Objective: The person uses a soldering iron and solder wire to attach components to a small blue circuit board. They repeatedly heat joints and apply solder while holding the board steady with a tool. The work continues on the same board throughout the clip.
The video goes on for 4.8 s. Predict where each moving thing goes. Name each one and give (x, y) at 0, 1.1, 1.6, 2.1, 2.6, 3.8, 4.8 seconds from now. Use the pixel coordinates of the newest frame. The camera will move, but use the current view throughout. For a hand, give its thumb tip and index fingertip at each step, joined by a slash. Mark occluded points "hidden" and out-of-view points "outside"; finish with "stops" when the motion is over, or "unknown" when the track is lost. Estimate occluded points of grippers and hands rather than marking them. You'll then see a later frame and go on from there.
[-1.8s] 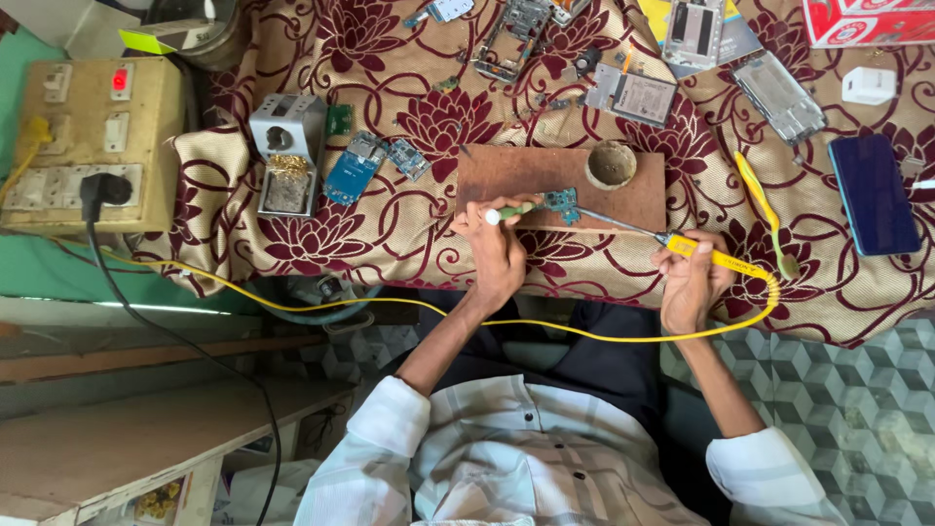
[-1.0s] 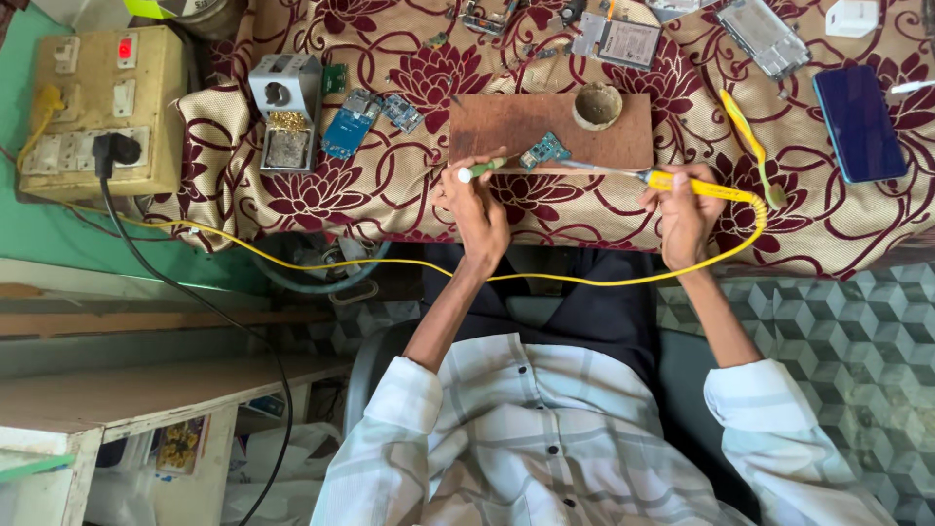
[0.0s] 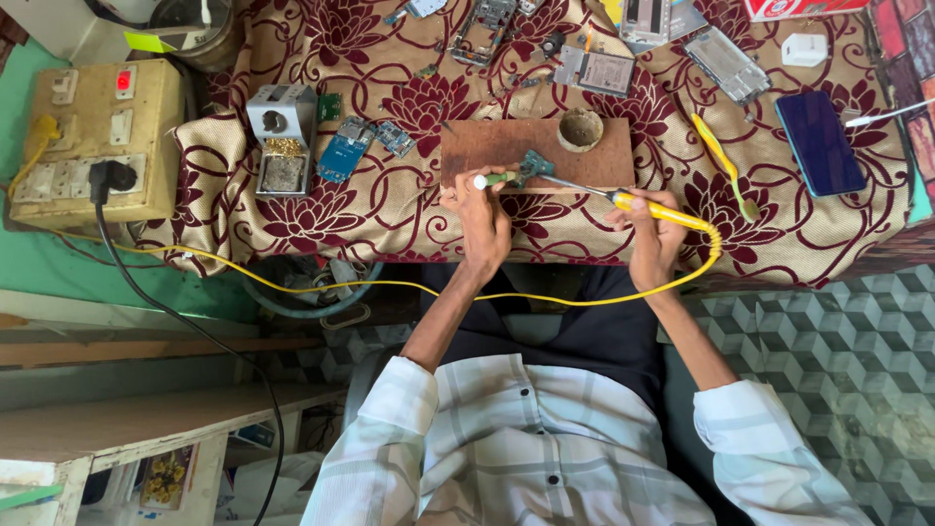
yellow soldering iron: (628, 202) (664, 152) (652, 148) (690, 159) (641, 198) (654, 195) (647, 205)
right hand: (638, 199)/(631, 195) (680, 142)/(669, 146) (656, 143)/(656, 142) (717, 168)/(696, 153) (660, 198)/(639, 192) (681, 187)/(659, 189) (669, 200)/(653, 198)

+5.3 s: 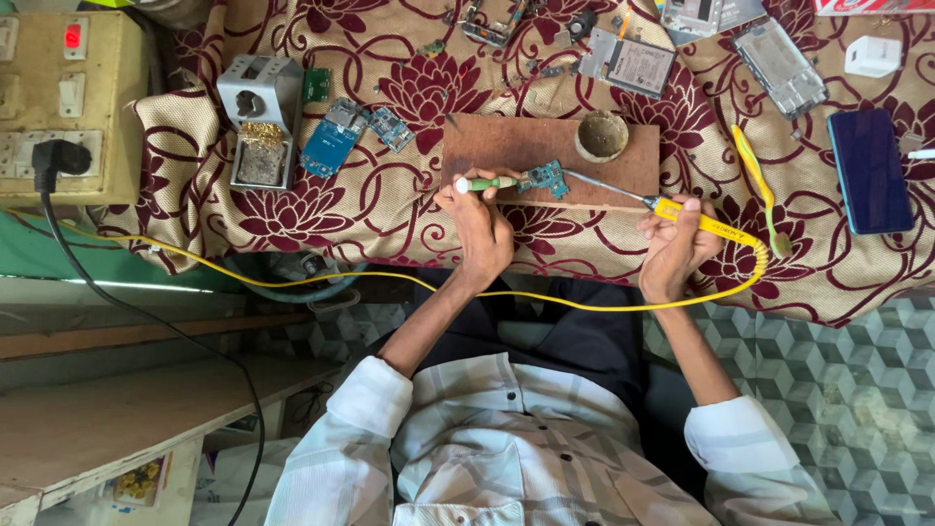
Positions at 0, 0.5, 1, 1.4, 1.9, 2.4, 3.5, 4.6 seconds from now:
yellow soldering iron: (668, 209) (670, 208) (668, 209) (672, 212) (669, 212) (671, 216) (630, 198) (631, 241)
right hand: (696, 205)/(673, 205) (701, 206)/(680, 205) (697, 206)/(676, 205) (703, 205)/(682, 205) (698, 206)/(676, 209) (699, 206)/(682, 214) (616, 180)/(634, 205) (627, 217)/(632, 240)

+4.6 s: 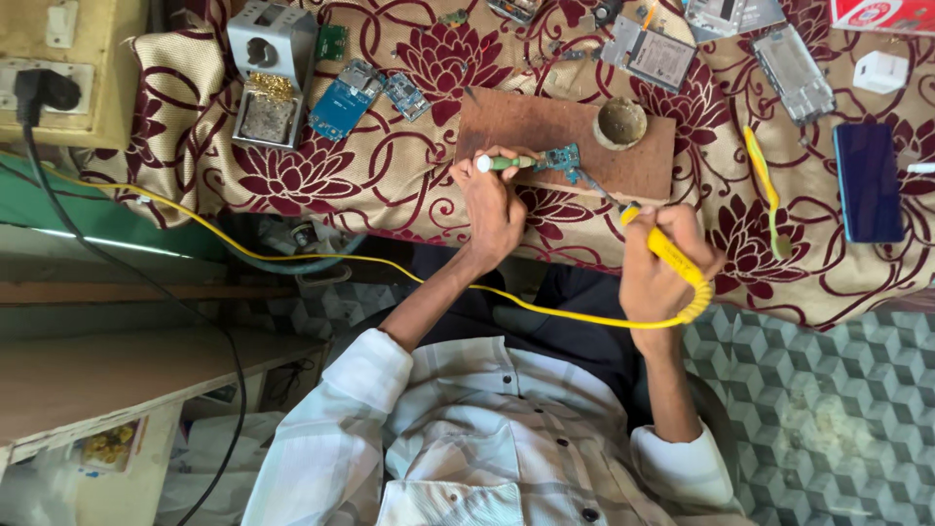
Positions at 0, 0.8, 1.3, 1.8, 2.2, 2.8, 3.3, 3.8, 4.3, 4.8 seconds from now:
yellow soldering iron: (647, 234) (683, 180) (699, 244) (663, 272) (667, 274) (658, 279) (651, 276) (650, 273) (658, 273) (705, 210)
green precision screwdriver with white cap: (505, 164) (497, 150) (553, 165) (531, 159) (580, 166) (495, 144) (501, 148) (533, 158) (542, 160) (527, 154)
small blue L-shaped circuit board: (562, 159) (562, 159) (584, 151) (589, 148) (591, 151) (579, 160) stops
left hand: (509, 195)/(512, 168) (495, 172)/(503, 146) (535, 196)/(551, 161) (523, 203)/(521, 156) (555, 190)/(578, 161) (495, 186)/(495, 137) (495, 169)/(502, 146) (525, 181)/(535, 158) (536, 164)/(548, 154) (532, 158)/(534, 154)
right hand: (646, 209)/(649, 233) (684, 173)/(684, 167) (692, 249)/(707, 230) (657, 279)/(672, 260) (669, 283)/(677, 264) (651, 277)/(665, 262) (646, 278)/(663, 265) (646, 278)/(663, 267) (661, 281)/(674, 269) (742, 217)/(720, 204)

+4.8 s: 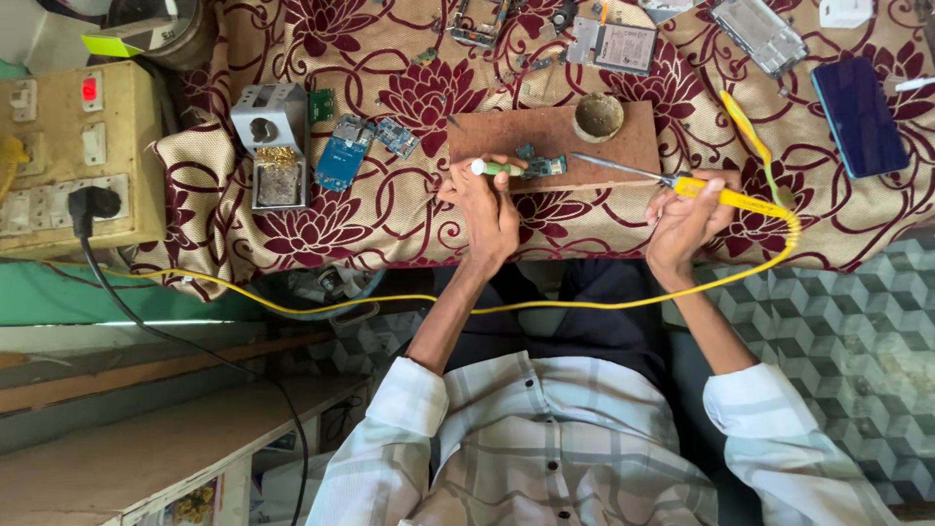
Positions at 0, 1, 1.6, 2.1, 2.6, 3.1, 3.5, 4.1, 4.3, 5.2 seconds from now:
yellow soldering iron: (687, 186) (664, 178) (664, 180) (640, 125) (621, 110) (628, 115) (627, 121) (599, 157) (610, 136) (610, 137)
green precision screwdriver with white cap: (498, 168) (493, 180) (489, 180) (494, 178) (495, 176) (495, 165) (497, 153) (507, 145) stops
left hand: (503, 171)/(506, 167) (493, 199)/(496, 175) (491, 198)/(497, 177) (497, 201)/(500, 176) (498, 205)/(499, 174) (494, 173)/(504, 155) (469, 183)/(506, 161) (577, 250)/(608, 201) (599, 233)/(615, 195) (620, 305)/(592, 277)
right hand: (722, 186)/(700, 177) (689, 168)/(665, 168) (682, 168)/(671, 173) (634, 111)/(654, 144) (601, 104)/(622, 123) (604, 113)/(615, 133) (605, 115)/(617, 129) (584, 142)/(594, 156) (585, 136)/(592, 134) (589, 129)/(603, 133)

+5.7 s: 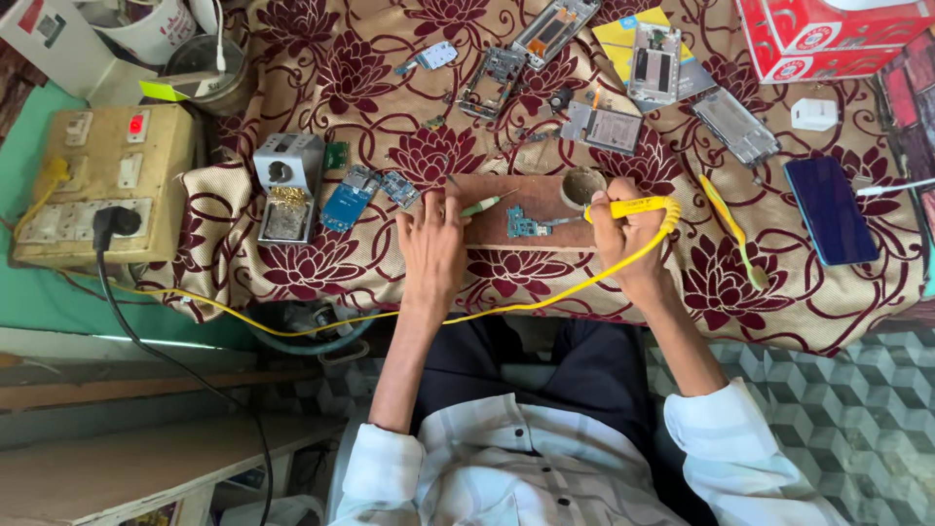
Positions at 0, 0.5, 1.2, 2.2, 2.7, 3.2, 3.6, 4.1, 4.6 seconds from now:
yellow soldering iron: (603, 212) (597, 209) (594, 226) (650, 220) (653, 259) (651, 266) stops
green precision screwdriver with white cap: (479, 206) (466, 189) (468, 201) stops
left hand: (461, 213)/(449, 204) (451, 190)/(452, 187) (461, 197)/(471, 193) (466, 206)/(470, 188) stops
right hand: (597, 196)/(614, 220) (592, 195)/(610, 216) (585, 210)/(603, 236) (658, 208)/(656, 217) (668, 260)/(656, 245) (672, 262)/(653, 261) (668, 262)/(648, 261) (667, 260)/(650, 262) (657, 257)/(649, 264)

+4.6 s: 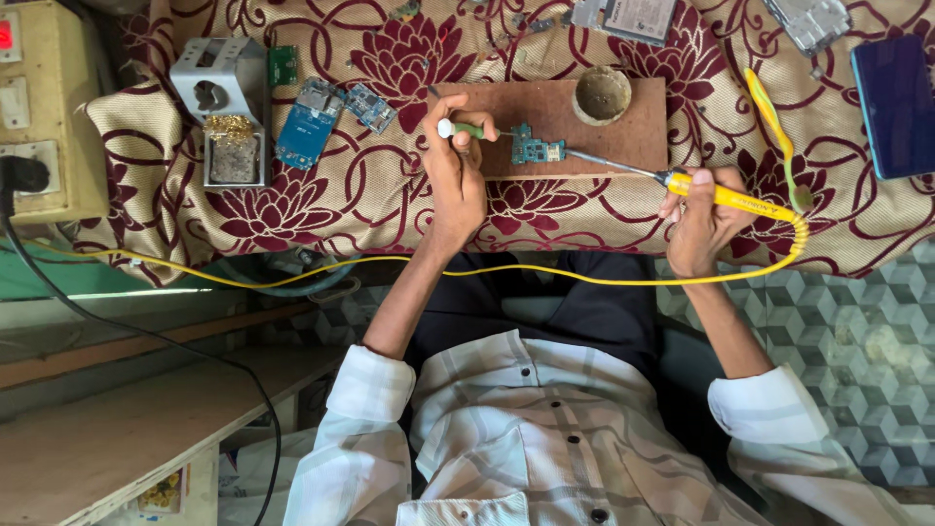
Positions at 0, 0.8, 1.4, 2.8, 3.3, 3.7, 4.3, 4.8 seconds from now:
yellow soldering iron: (684, 184) (665, 146) (682, 128) (706, 123) (697, 188) (673, 182) (658, 184) (654, 197)
green precision screwdriver with white cap: (466, 130) (466, 126) (468, 125) (471, 122) (459, 121) (473, 137) (487, 146) (491, 151)
left hand: (461, 130)/(462, 98) (462, 126)/(460, 90) (463, 126)/(462, 90) (466, 131)/(466, 89) (444, 126)/(455, 105) (462, 137)/(473, 122) (479, 139)/(487, 127) (487, 152)/(491, 136)
right hand: (702, 173)/(690, 181) (640, 125)/(663, 162) (673, 111)/(693, 154) (724, 102)/(711, 132) (722, 178)/(698, 187) (688, 179)/(672, 176) (665, 183)/(662, 170) (659, 208)/(664, 185)

